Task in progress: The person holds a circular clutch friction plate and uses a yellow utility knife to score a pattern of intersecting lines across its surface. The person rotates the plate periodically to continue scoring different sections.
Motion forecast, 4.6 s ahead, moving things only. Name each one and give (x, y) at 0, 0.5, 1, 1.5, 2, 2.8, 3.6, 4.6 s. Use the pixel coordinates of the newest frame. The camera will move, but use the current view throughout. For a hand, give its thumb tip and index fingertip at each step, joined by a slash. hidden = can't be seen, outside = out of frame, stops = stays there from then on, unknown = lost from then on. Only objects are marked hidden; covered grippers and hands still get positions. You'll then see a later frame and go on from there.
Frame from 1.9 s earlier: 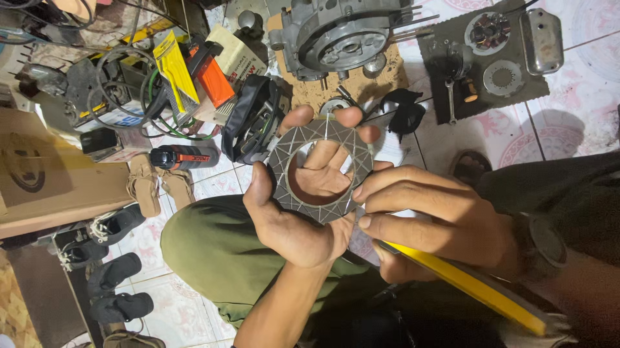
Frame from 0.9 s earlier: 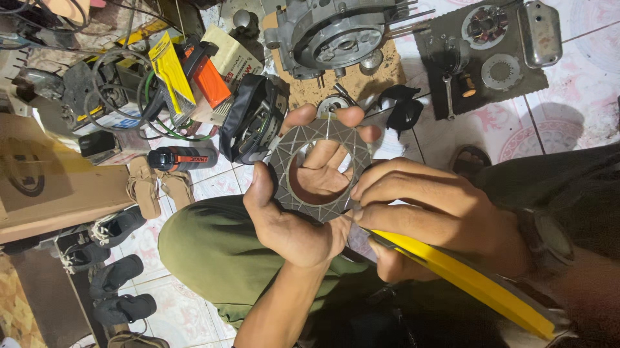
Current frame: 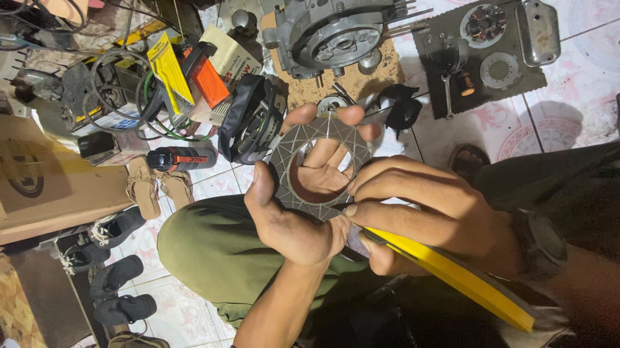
yellow utility knife: (446, 271) (453, 274) (468, 278) (502, 261) (459, 273) (445, 278) (454, 266) (449, 265)
left hand: (259, 172)/(313, 120) (258, 171)/(312, 121) (256, 174)/(311, 123) (255, 169)/(318, 115) (256, 170)/(314, 116) (261, 170)/(311, 117) (249, 177)/(283, 133) (251, 181)/(280, 139)
right hand: (364, 251)/(352, 220) (372, 259)/(359, 222) (377, 268)/(364, 234) (408, 251)/(397, 220) (376, 259)/(362, 224) (369, 251)/(359, 224) (373, 242)/(370, 210) (361, 235)/(361, 207)

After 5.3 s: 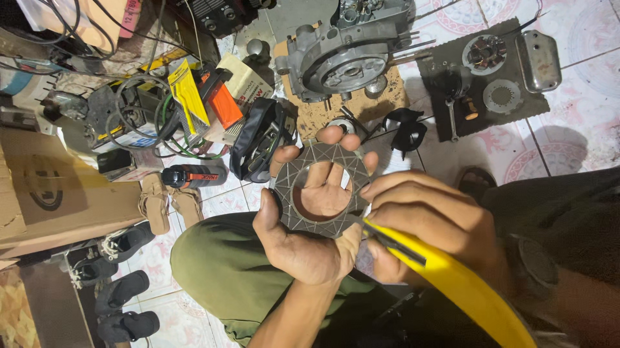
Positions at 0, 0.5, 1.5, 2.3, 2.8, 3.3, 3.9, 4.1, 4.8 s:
yellow utility knife: (451, 278) (449, 285) (450, 280) (447, 276) (446, 275) (446, 272) (441, 281) stops
right hand: (366, 245)/(368, 226) (362, 255)/(366, 232) (366, 253)/(366, 230) (361, 252)/(365, 228) (363, 253)/(367, 226) (364, 248)/(367, 225) (360, 259)/(361, 235) (356, 258)/(359, 236) (355, 262)/(360, 235)

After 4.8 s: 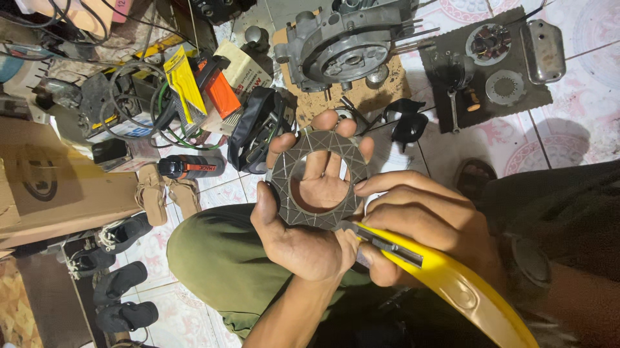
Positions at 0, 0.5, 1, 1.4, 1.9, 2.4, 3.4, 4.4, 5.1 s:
circular clutch friction plate: (319, 180) (320, 182) (322, 180) (319, 176) (316, 178) (323, 168) (335, 175) (360, 175) (395, 191)
yellow utility knife: (449, 277) (451, 275) (441, 283) (437, 283) (520, 231) (511, 210) (531, 219) (541, 295) (488, 299)
left hand: (259, 191)/(285, 150) (262, 195)/(288, 149) (266, 193)/(293, 149) (262, 191)/(284, 147) (244, 184)/(271, 149) (258, 190)/(274, 111) (266, 203)/(296, 94) (294, 170)/(379, 94) (342, 163)/(397, 175)
right hand: (359, 253)/(363, 226) (359, 252)/(367, 221) (364, 244)/(371, 222) (357, 248)/(371, 222) (412, 221)/(407, 187) (404, 195)/(405, 174) (423, 207)/(417, 178) (433, 264)/(431, 221) (386, 249)/(396, 227)

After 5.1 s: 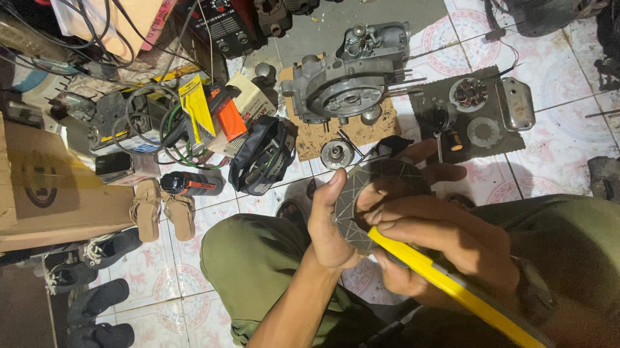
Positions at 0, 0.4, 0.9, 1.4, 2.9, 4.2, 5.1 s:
yellow utility knife: (457, 290) (449, 288) (453, 284) (451, 280) (442, 285) (431, 274) (427, 287)
left hand: (339, 180)/(386, 192) (345, 181)/(366, 213) (355, 183)/(368, 218) (353, 178)/(372, 209) (352, 177)/(367, 212) (347, 177)/(411, 170) (351, 181)/(416, 177)
right hand: (375, 250)/(383, 229) (377, 259)/(379, 228) (377, 250)/(377, 223) (374, 247)/(376, 225) (368, 243)/(373, 224) (360, 241)/(369, 223) (364, 253)/(367, 225)

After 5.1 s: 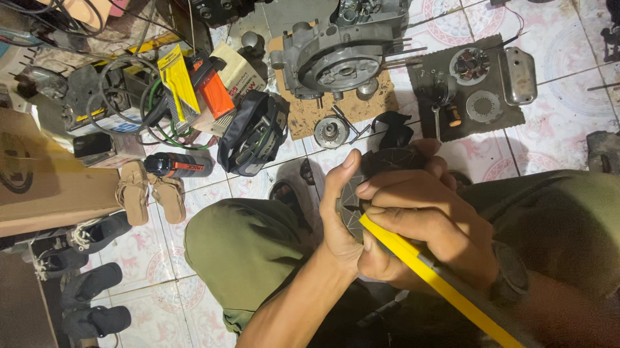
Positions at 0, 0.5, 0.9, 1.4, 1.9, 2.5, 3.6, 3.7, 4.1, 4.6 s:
yellow utility knife: (438, 281) (438, 283) (437, 284) (439, 284) (441, 286) (445, 289) (443, 284) (442, 285) (449, 292) (449, 287)
left hand: (350, 161)/(424, 156) (350, 160)/(431, 156) (354, 159)/(436, 159) (352, 161)/(435, 158) (355, 163)/(423, 174) (353, 163)/(415, 169) (349, 163)/(432, 155) stops
right hand: (365, 243)/(369, 211) (367, 246)/(369, 212) (367, 250)/(367, 217) (372, 244)/(371, 219) (372, 251)/(370, 223) (371, 267)/(374, 222) (364, 238)/(365, 206) stops

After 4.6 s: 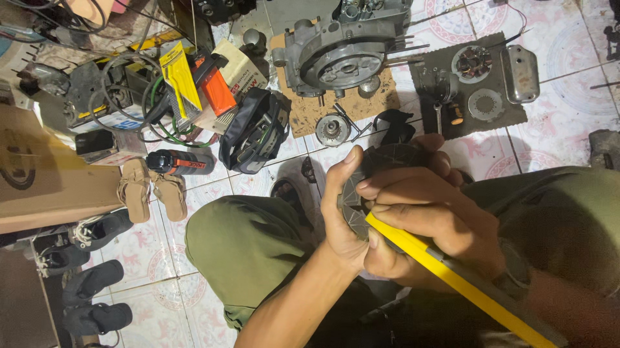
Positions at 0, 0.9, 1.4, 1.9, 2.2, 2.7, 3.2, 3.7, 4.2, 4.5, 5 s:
left hand: (350, 156)/(435, 149) (347, 162)/(427, 149) (348, 154)/(430, 148) (348, 154)/(425, 144) (348, 154)/(423, 143) (349, 154)/(424, 145) (344, 153)/(421, 144) (341, 156)/(430, 143) (344, 159)/(385, 179) (342, 157)/(421, 145) (339, 156)/(423, 147)
right hand: (371, 234)/(373, 209) (368, 236)/(372, 209) (365, 235)/(371, 207) (371, 236)/(374, 208) (367, 237)/(371, 210) (371, 236)/(373, 207) (369, 247)/(373, 211) (371, 245)/(379, 215) (366, 244)/(370, 210) (365, 246)/(369, 211) (367, 254)/(372, 215)

